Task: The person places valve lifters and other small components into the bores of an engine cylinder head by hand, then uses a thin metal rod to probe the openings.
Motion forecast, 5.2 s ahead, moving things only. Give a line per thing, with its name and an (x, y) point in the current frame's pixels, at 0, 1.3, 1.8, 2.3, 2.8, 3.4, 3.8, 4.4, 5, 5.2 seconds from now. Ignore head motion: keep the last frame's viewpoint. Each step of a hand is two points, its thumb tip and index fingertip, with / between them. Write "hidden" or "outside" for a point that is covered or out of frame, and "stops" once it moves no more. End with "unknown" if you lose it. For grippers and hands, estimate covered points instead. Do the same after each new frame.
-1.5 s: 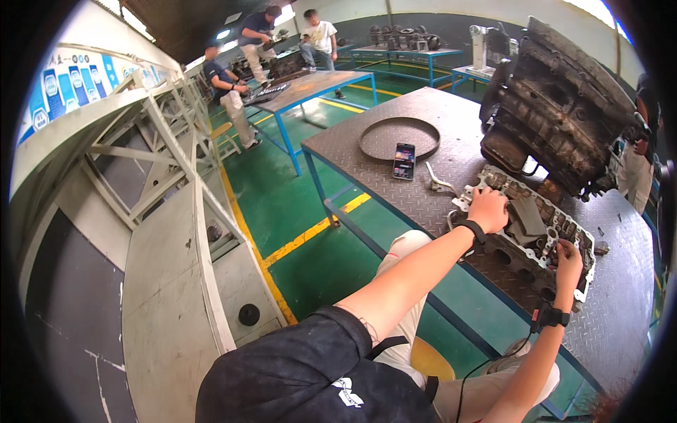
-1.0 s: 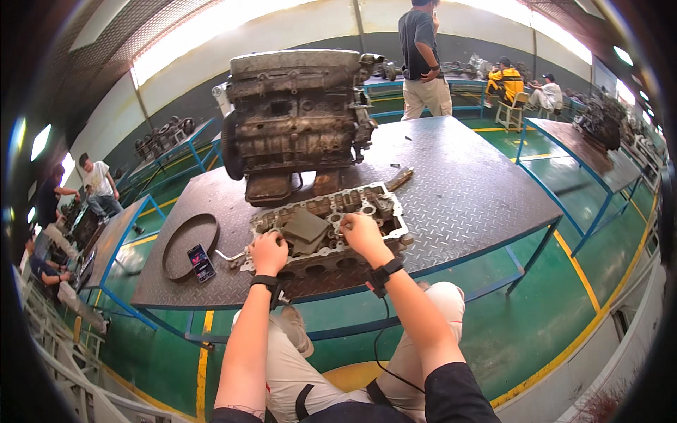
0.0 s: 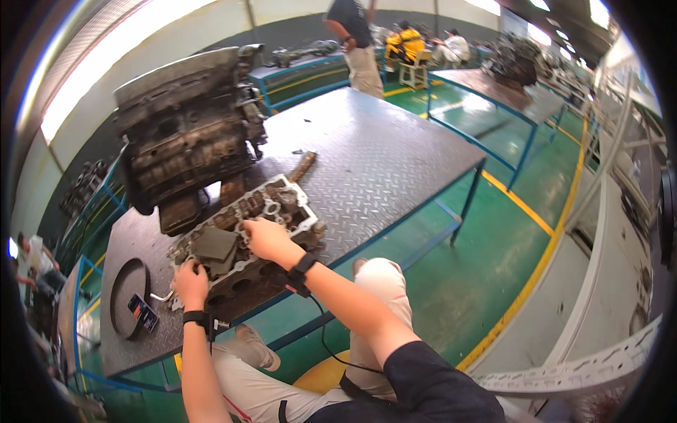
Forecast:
left hand: (199, 264)/(196, 263) (124, 318)/(124, 317) (127, 317)/(127, 316) (119, 315)/(118, 310) (135, 315)/(130, 303) (126, 317)/(121, 308) (130, 322)/(125, 310) (201, 316)/(200, 302) (211, 270)/(206, 256) (213, 276)/(212, 263)
right hand: (250, 236)/(248, 230) (254, 233)/(252, 229) (254, 233)/(254, 230) (254, 232)/(256, 229) (251, 226)/(254, 223) (253, 231)/(256, 228) (253, 230)/(257, 227) (252, 223)/(254, 220) stops

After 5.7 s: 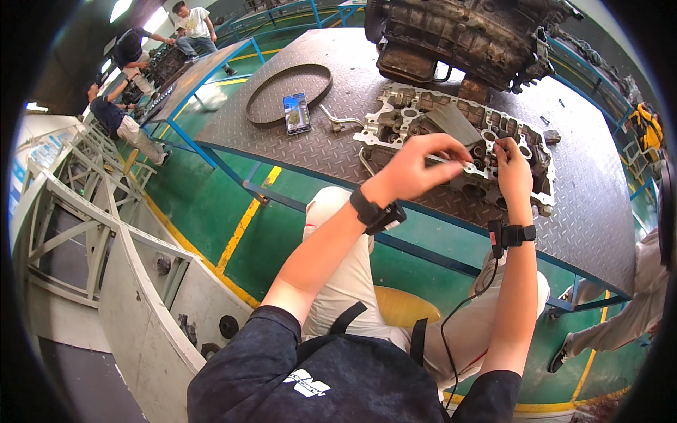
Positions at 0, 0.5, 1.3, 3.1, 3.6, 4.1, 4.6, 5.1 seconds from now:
left hand: (458, 168)/(467, 159) (534, 177)/(544, 169) (446, 135)/(448, 124) (446, 129)/(440, 122) (445, 128)/(440, 123) (447, 126)/(442, 117) (443, 134)/(439, 128) (442, 133)/(439, 125)
right hand: (497, 142)/(499, 143) (495, 155)/(498, 139) (496, 151)/(497, 150) (498, 149)/(500, 145) (496, 153)/(496, 148) stops

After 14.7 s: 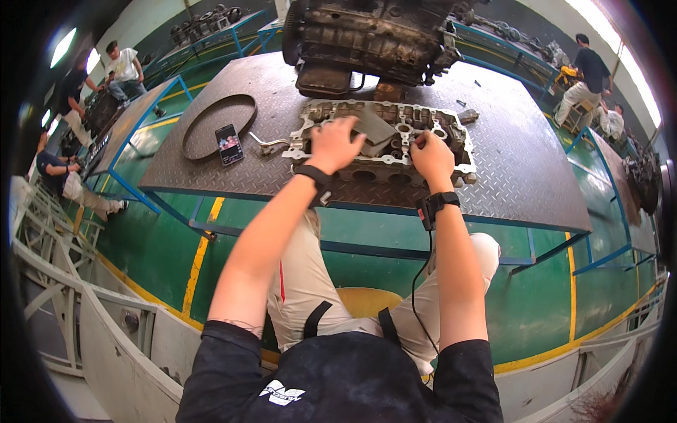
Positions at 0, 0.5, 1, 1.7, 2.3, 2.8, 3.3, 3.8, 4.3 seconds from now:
left hand: (361, 133)/(353, 118) (228, 157)/(229, 145) (218, 152)/(219, 140) (300, 120)/(304, 106) (347, 130)/(344, 114) (259, 129)/(261, 118) (218, 159)/(219, 153) (265, 113)/(272, 105) (392, 145)/(397, 134)
right hand: (414, 141)/(420, 141) (411, 144)/(415, 145) (411, 149)/(415, 150) (412, 140)/(417, 133) (415, 141)/(420, 135) (410, 140)/(419, 136) (403, 148)/(411, 137) (407, 153)/(416, 132) (409, 150)/(416, 137)

